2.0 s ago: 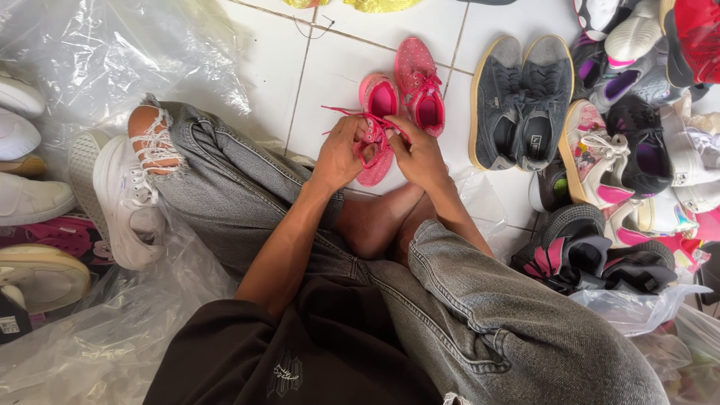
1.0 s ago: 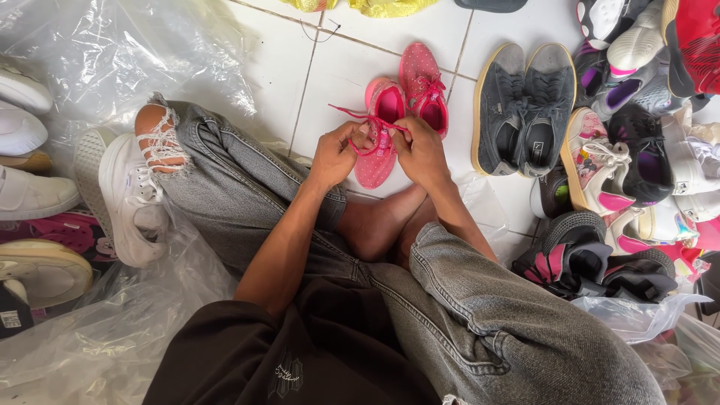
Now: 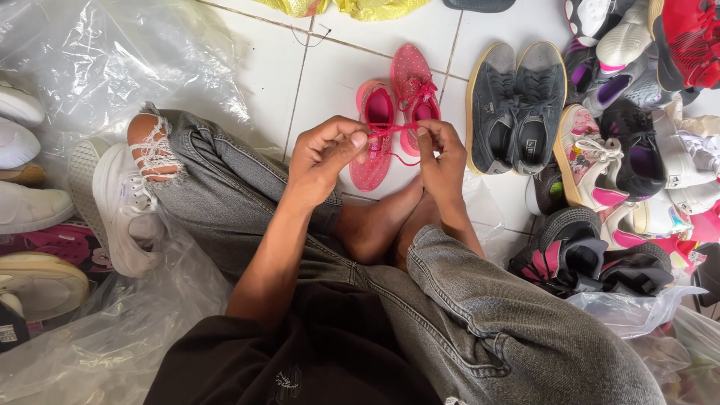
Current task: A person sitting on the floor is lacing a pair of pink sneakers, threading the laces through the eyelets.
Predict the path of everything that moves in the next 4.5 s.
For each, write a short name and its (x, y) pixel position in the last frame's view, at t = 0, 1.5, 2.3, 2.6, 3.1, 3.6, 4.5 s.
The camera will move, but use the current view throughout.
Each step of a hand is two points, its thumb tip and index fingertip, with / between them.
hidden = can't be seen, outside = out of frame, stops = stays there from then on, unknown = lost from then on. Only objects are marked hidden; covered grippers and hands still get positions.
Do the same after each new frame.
left hand: (362, 138)/(371, 140) (349, 157)/(365, 154) (364, 146)/(372, 134) (340, 134)/(346, 131) (339, 134)/(347, 128) (367, 152)/(371, 146) (372, 153)/(371, 155)
right hand: (425, 130)/(420, 122) (405, 139)/(404, 137) (369, 153)/(371, 145) (369, 170)/(368, 162) (403, 162)/(405, 166) (390, 152)/(389, 142) (393, 152)/(393, 140)

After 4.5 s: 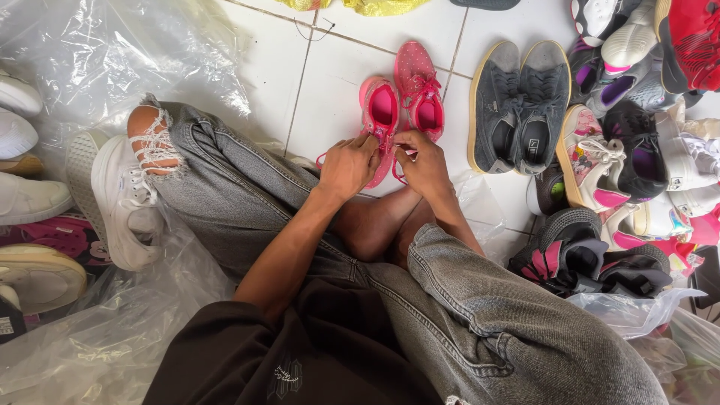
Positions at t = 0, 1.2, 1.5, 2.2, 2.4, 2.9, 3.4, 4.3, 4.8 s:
left hand: (374, 151)/(372, 153) (375, 153)/(380, 141) (374, 153)/(380, 140) (373, 158)/(381, 137) (370, 156)/(379, 131) (362, 157)/(372, 123) (361, 153)/(372, 119) (369, 154)/(375, 147) (369, 151)/(371, 147)
right hand: (395, 150)/(395, 138) (402, 142)/(401, 139) (418, 132)/(416, 131) (398, 149)/(396, 145) (398, 155)/(398, 152) (413, 146)/(411, 153) (399, 148)/(404, 138) (399, 151)/(397, 145) (400, 148)/(398, 144)

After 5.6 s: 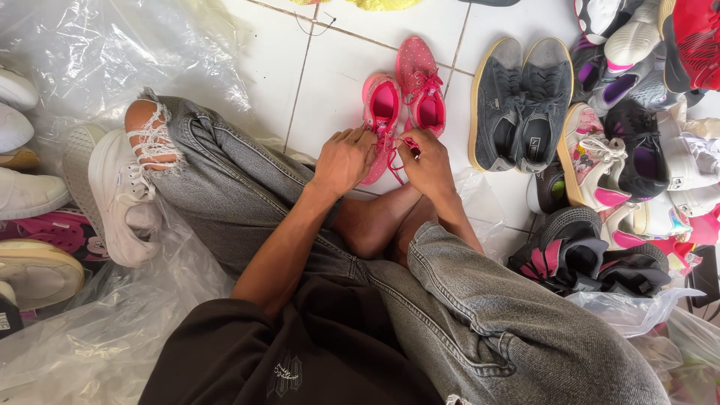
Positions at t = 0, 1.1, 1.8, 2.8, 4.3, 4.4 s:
left hand: (372, 145)/(374, 144) (365, 150)/(372, 139) (381, 168)/(384, 162) (371, 135)/(373, 134) (374, 135)/(366, 126) (370, 135)/(367, 127)
right hand: (400, 142)/(400, 140) (405, 142)/(405, 139) (400, 158)/(390, 148) (388, 161)/(388, 155) (396, 147)/(390, 141) (394, 149)/(387, 144)

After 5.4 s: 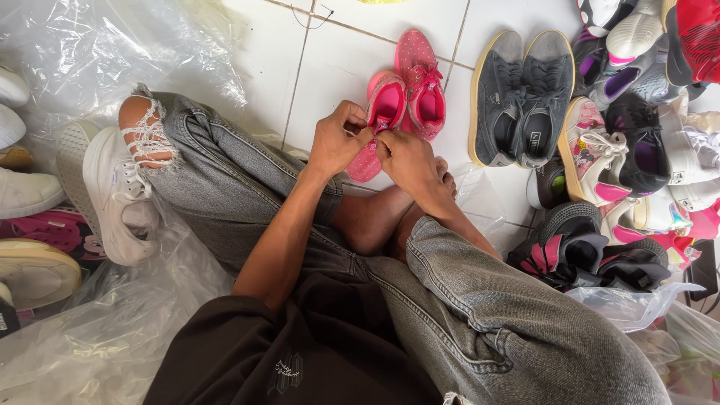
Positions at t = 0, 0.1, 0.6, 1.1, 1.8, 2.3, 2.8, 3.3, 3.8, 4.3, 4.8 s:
left hand: (369, 131)/(362, 118) (369, 131)/(362, 118) (368, 131)/(360, 119) (362, 140)/(364, 132) (355, 132)/(356, 127) (347, 122)/(351, 117) (354, 131)/(354, 133) (351, 121)/(351, 130) (350, 120)/(345, 120) (348, 123)/(349, 127) (334, 110)/(339, 121)
right hand: (380, 142)/(379, 145) (380, 141)/(380, 144) (377, 140)/(372, 138) (375, 139)/(368, 134) (377, 155)/(376, 135) (391, 141)/(383, 143) (389, 136)/(382, 143) (392, 130)/(391, 149) (392, 132)/(391, 154) (388, 134)/(387, 156) (390, 132)/(385, 147)

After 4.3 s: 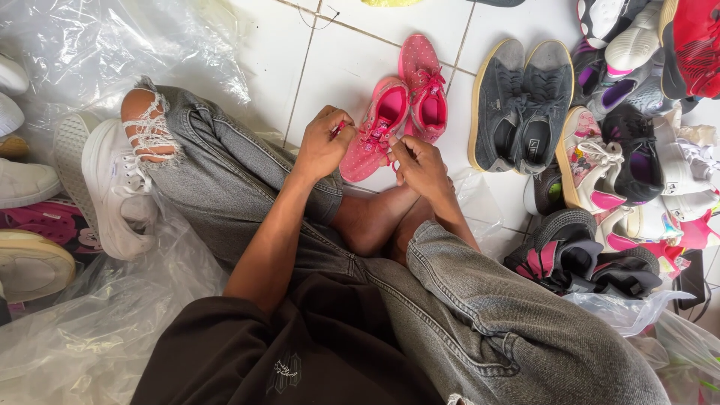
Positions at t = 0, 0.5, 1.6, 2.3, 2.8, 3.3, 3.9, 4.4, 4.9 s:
left hand: (352, 126)/(353, 130) (340, 113)/(343, 124) (358, 133)/(354, 133) (353, 132)/(351, 132) (353, 131)/(351, 131) (367, 136)/(363, 137) (389, 144)/(397, 136) (360, 136)/(368, 120) (351, 129)/(355, 126)
right hand: (392, 138)/(390, 160) (394, 136)/(388, 152) (392, 151)/(391, 147) (394, 150)/(393, 148) (395, 151)/(393, 148) (388, 146)/(391, 134) (392, 145)/(389, 137) (403, 138)/(398, 132) (415, 132)/(411, 125)

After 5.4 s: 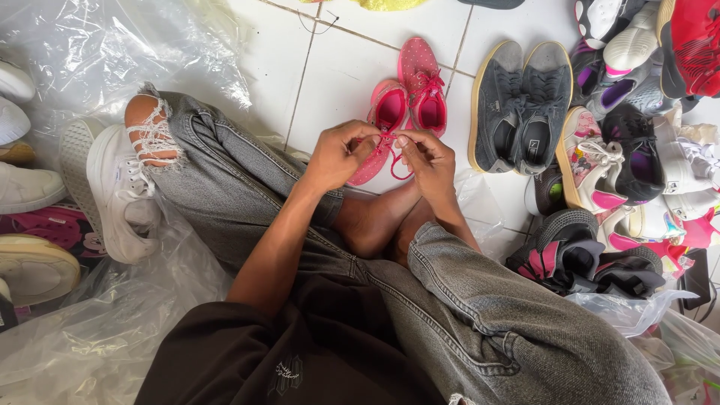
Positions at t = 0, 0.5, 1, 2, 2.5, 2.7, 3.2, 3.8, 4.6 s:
left hand: (377, 140)/(384, 136) (380, 143)/(389, 138) (377, 141)/(383, 138) (370, 147)/(371, 149) (376, 144)/(383, 143) (377, 142)/(385, 139) (380, 139)/(388, 135) (381, 144)/(393, 137) (352, 130)/(357, 125)

